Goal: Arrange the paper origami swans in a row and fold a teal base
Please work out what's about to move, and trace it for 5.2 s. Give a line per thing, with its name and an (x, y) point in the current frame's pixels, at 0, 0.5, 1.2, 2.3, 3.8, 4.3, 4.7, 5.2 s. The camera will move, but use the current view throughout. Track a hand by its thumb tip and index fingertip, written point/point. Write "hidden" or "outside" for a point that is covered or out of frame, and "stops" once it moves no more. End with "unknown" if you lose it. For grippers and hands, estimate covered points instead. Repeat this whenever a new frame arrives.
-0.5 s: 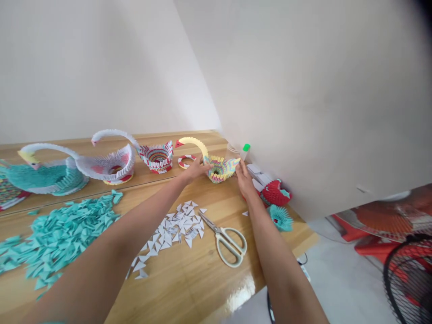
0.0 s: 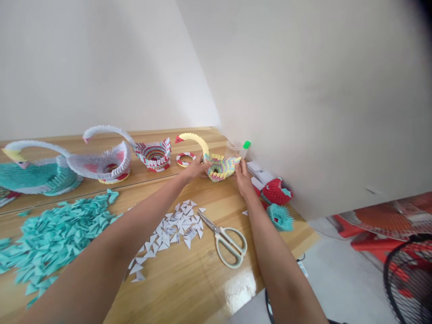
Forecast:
multicolored origami swan with yellow neck: (219, 167) (219, 167) (219, 167) (221, 166) (189, 152) stops
left hand: (215, 164)/(211, 155) (197, 162)/(199, 156) (194, 166)/(194, 169) (193, 167)/(196, 168) (179, 164)/(183, 155) unknown

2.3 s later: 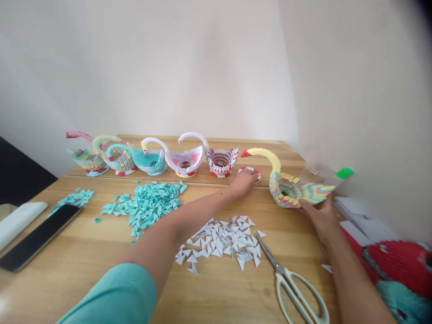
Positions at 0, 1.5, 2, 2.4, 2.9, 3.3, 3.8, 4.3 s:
multicolored origami swan with yellow neck: (293, 191) (255, 166) (255, 165) (253, 164) (254, 165) (257, 162) (265, 155) (256, 158)
left hand: (255, 182)/(258, 184) (242, 176)/(248, 167) unknown
right hand: (290, 190)/(297, 182) (260, 167)/(267, 155) (260, 167)/(266, 158) (262, 167)/(264, 155) (263, 171)/(272, 150) (264, 170)/(268, 154) (279, 170)/(284, 141) (263, 179)/(268, 135)

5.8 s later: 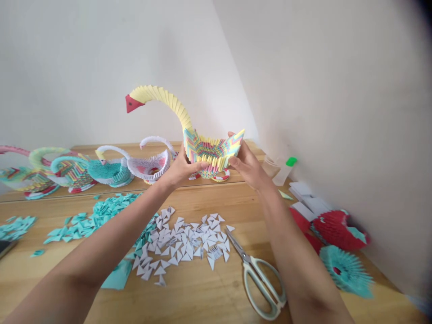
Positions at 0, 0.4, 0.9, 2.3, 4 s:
multicolored origami swan with yellow neck: (211, 152) (210, 154) (209, 156) (223, 161) (219, 162)
left hand: (210, 163)/(199, 133) (213, 164)/(200, 133) (209, 164)/(199, 138) (220, 172)/(207, 148) unknown
right hand: (228, 156)/(226, 130) (223, 158)/(220, 133) (217, 161)/(222, 134) (226, 166)/(230, 153) (224, 166)/(227, 152)

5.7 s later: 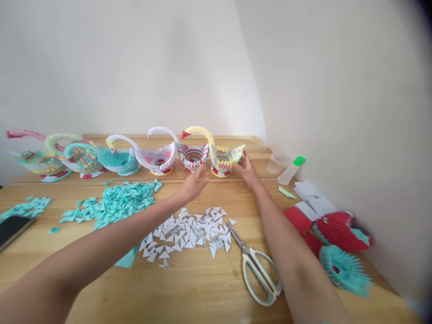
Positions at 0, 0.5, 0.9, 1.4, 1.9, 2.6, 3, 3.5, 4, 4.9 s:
multicolored origami swan with yellow neck: (225, 159) (224, 158) (226, 159) (226, 159) (231, 154) (138, 170) (51, 246) outside (80, 236) (87, 229)
left hand: (207, 179)/(204, 162) (217, 169)/(216, 157) stops
right hand: (232, 164)/(240, 147) (228, 166)/(233, 148) (227, 166)/(229, 155) (226, 166)/(229, 156) (231, 163)/(236, 150) (166, 218)/(201, 150) (28, 302)/(53, 241) (16, 302)/outside (35, 309)/(8, 278) (179, 225)/(180, 229)

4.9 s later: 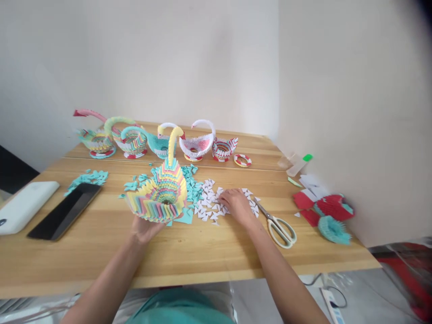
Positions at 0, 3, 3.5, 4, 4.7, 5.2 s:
multicolored origami swan with yellow neck: (161, 194) (179, 215) (174, 206) (170, 198) (171, 196) (175, 198)
small white folded paper triangle: hidden (209, 222) (209, 220) (204, 211) (199, 209) (203, 207)
left hand: (147, 194)/(162, 183) (149, 222)/(169, 187) unknown
right hand: (221, 199)/(220, 202) (211, 223)/(211, 224) (211, 223)/(211, 222) (205, 212)/(204, 210) (203, 209)/(201, 210) (205, 207)/(207, 206)

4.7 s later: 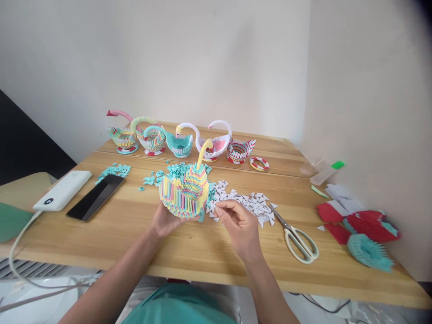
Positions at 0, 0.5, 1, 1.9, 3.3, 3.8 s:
multicolored origami swan with yellow neck: (185, 193) (189, 195) (196, 202) (198, 205) (196, 201) (196, 199)
small white folded paper triangle: (213, 208) (217, 206) (221, 223) (216, 224) (211, 216) (213, 215)
left hand: (172, 190)/(191, 184) (166, 192)/(194, 189) (168, 205)/(186, 199) (173, 206)/(190, 198) (175, 196)/(194, 198) (176, 194)/(195, 198)
right hand: (216, 209)/(215, 209) (219, 207)/(220, 207) (229, 221)/(222, 227) (227, 221)/(215, 232) (217, 211)/(211, 219) (216, 209)/(214, 216)

